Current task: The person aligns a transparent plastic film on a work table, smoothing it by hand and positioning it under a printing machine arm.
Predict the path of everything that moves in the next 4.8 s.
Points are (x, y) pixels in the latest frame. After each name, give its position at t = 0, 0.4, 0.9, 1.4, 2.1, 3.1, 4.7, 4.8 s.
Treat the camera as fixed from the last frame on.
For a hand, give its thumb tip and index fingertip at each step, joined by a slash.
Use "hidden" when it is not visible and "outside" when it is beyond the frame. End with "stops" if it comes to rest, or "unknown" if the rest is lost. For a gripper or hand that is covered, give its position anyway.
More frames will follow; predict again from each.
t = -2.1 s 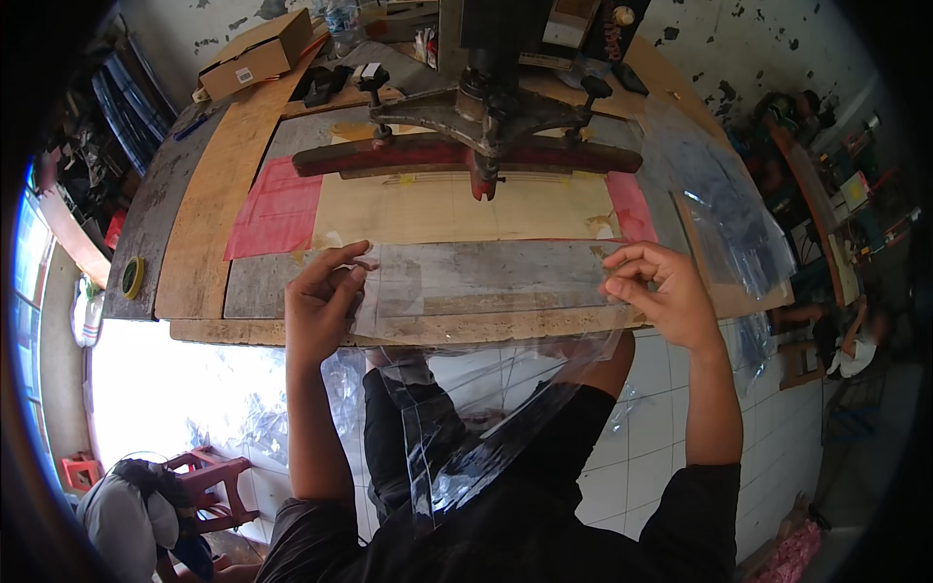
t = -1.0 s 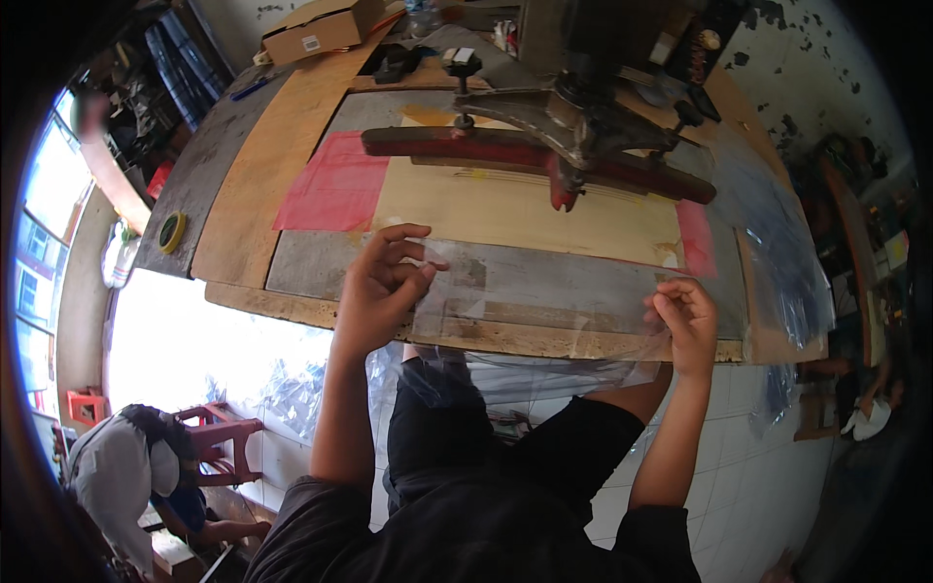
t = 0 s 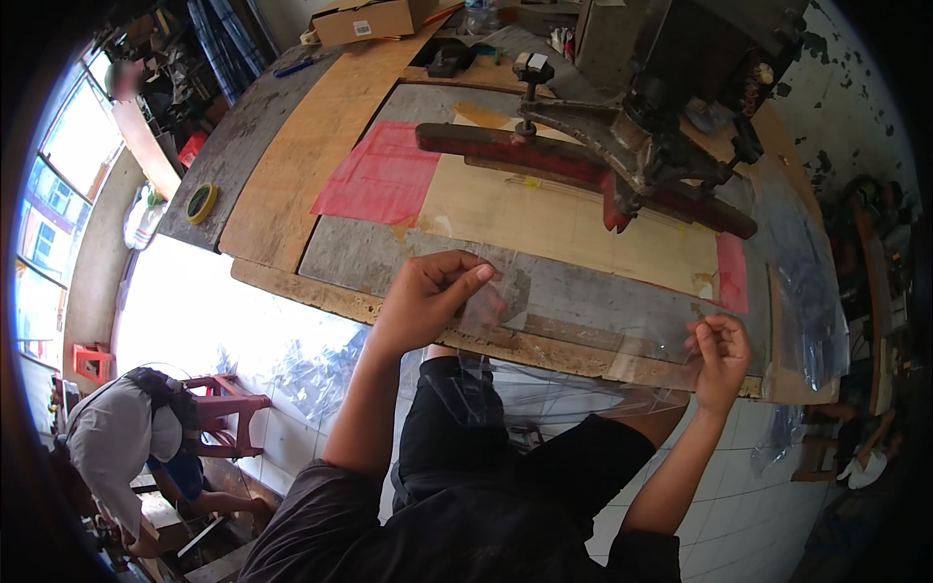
transparent plastic film: (571, 347) (575, 347) (573, 347) (572, 347) (585, 353) (584, 343) (592, 328) (594, 326)
left hand: (485, 275)/(490, 282) (491, 276)/(499, 269) (487, 269)/(498, 266) (487, 270)/(495, 264) (471, 265)/(473, 236) (503, 223)/(514, 214) (512, 271)/(517, 229) (511, 269)/(516, 227)

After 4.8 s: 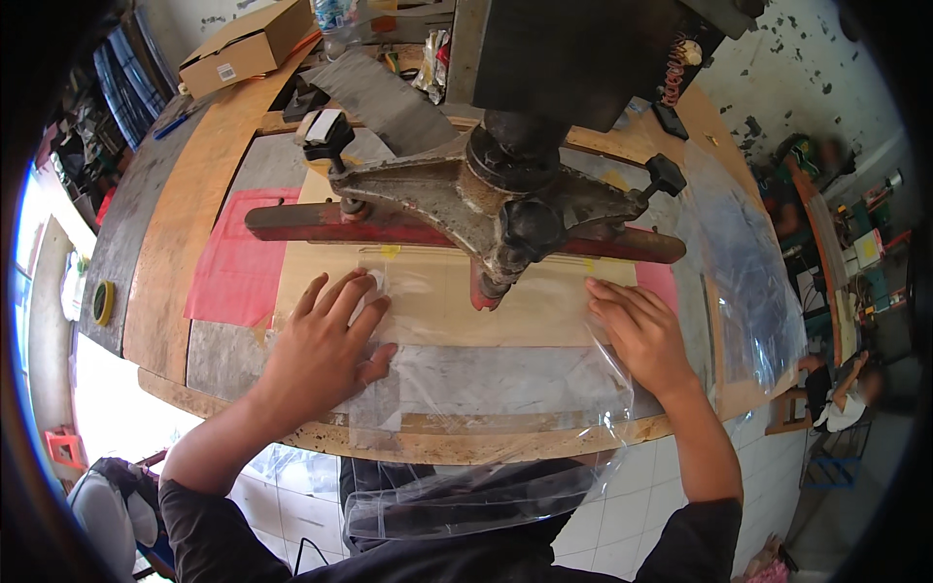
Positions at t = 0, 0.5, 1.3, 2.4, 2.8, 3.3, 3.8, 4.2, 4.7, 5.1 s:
transparent plastic film: (488, 401) (480, 401) (488, 396) (477, 389) stops
left hand: (384, 350)/(380, 303) (381, 342)/(378, 295) (387, 341)/(385, 289) (374, 334)/(388, 286) (378, 333)/(389, 285) (374, 337)/(387, 291) (375, 337)/(388, 286) (377, 336)/(389, 284) stops
right hand: (602, 317)/(602, 308) (604, 310)/(603, 299) (607, 309)/(606, 298) (614, 312)/(613, 300) (616, 314)/(614, 300) (615, 313)/(613, 299) (611, 311)/(612, 300) (611, 309)/(610, 300) (610, 306)/(608, 295) (610, 300)/(607, 290)

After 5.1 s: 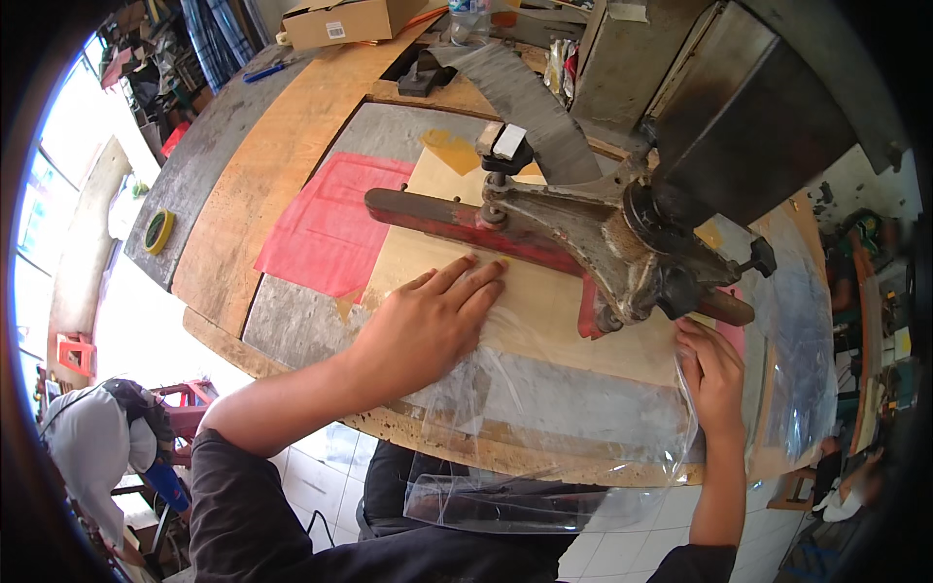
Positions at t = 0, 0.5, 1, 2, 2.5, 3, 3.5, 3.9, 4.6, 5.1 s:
left hand: (468, 327)/(494, 282) (465, 315)/(492, 278) (311, 474)/(296, 453) unknown
right hand: (686, 346)/(686, 336) (680, 343)/(683, 329) (690, 378)/(697, 351) (720, 394)/(723, 377) unknown

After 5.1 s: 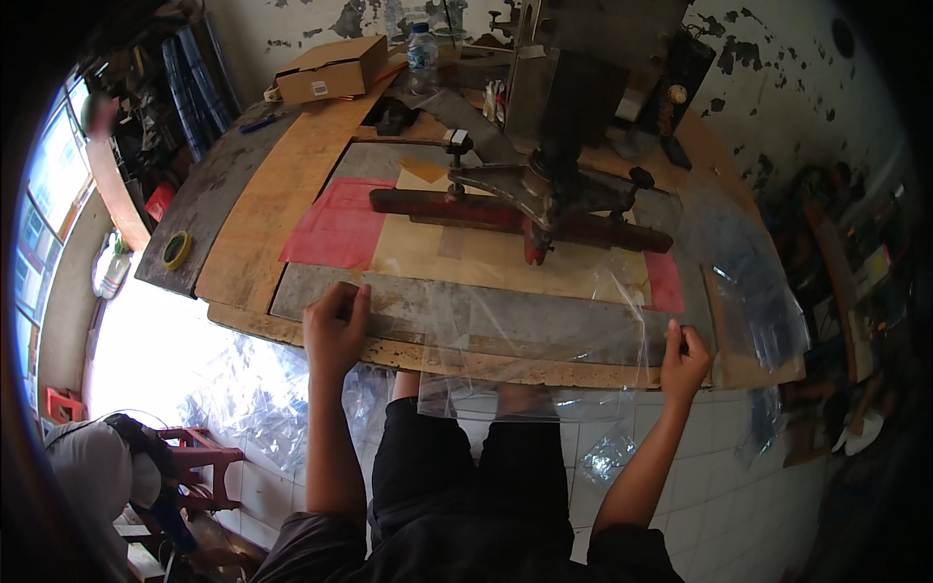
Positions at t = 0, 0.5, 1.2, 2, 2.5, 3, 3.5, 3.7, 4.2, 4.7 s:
transparent plastic film: (535, 329) (535, 329) (535, 329) (535, 329) (536, 330) (538, 321) (532, 333) (533, 335) (537, 370) (541, 371)
left hand: (365, 287)/(358, 301) (368, 286)/(361, 303) (367, 290)/(360, 303) (368, 287)/(361, 302) (369, 287)/(361, 299) (432, 252)/(420, 255) (441, 264)/(429, 265) (441, 265)/(429, 265) (433, 306)/(425, 307) (436, 328)/(427, 299)
right hand: (673, 322)/(673, 339) (674, 322)/(674, 338) (674, 322)/(675, 340) (674, 321)/(675, 339) (662, 310)/(664, 312) (628, 260)/(631, 270) (631, 267)/(633, 267) (636, 268)/(637, 267) (651, 324)/(651, 317) (665, 336)/(663, 327)

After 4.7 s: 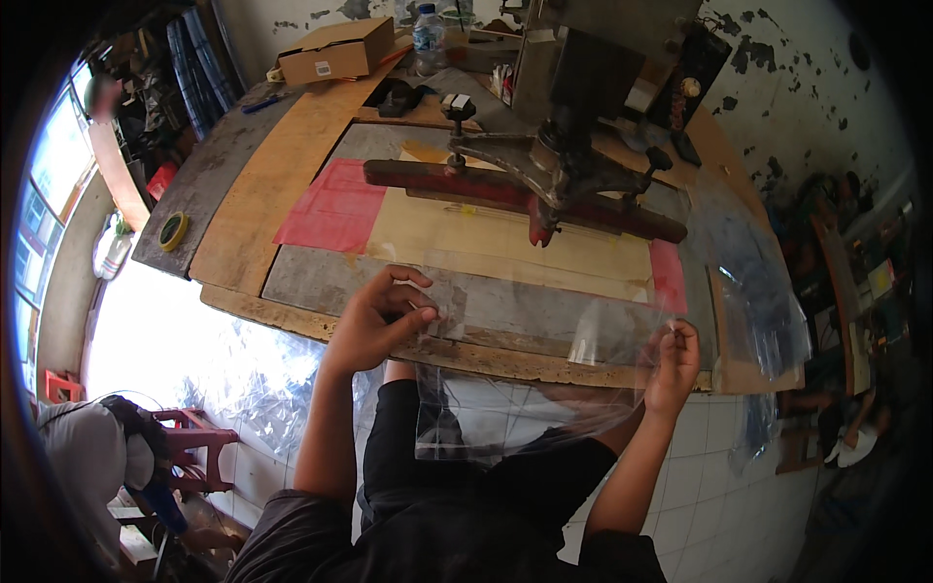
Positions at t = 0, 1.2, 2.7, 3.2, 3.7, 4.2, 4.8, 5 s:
transparent plastic film: (536, 364) (528, 358) (520, 354) (522, 355) (520, 354) (513, 356) (517, 366) (518, 373)
left hand: (429, 315)/(421, 285) (423, 305)/(409, 253) (421, 312)/(405, 247) unknown
right hand: (667, 334)/(666, 324) (655, 333)/(658, 319) (658, 331)/(660, 318) (657, 332)/(660, 318) (656, 333)/(659, 320) (649, 329)/(658, 309) stops

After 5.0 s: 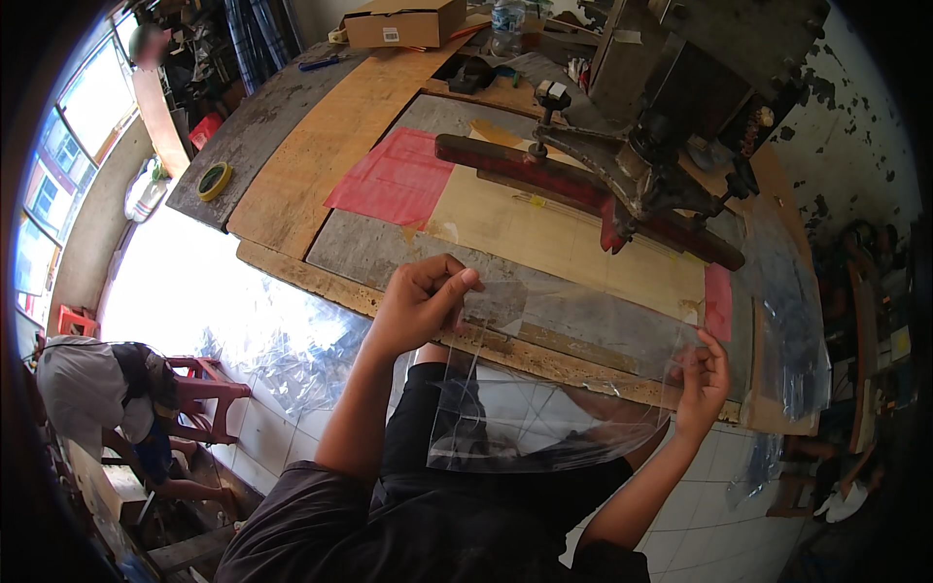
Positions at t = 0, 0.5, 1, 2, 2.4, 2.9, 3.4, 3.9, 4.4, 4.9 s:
left hand: (472, 272)/(473, 293) (471, 268)/(472, 290) (461, 270)/(476, 273) (471, 288)/(473, 265) (473, 294)/(470, 240) (472, 299)/(472, 235) (476, 296)/(471, 235) (476, 295)/(467, 252) (479, 297)/(476, 244) (477, 305)/(488, 269)
right hand: (691, 352)/(700, 333) (689, 351)/(697, 334) (689, 353)/(699, 330) (679, 382)/(690, 347) (681, 384)/(692, 337) (679, 384)/(691, 337) (687, 383)/(696, 340) (692, 371)/(699, 339) unknown

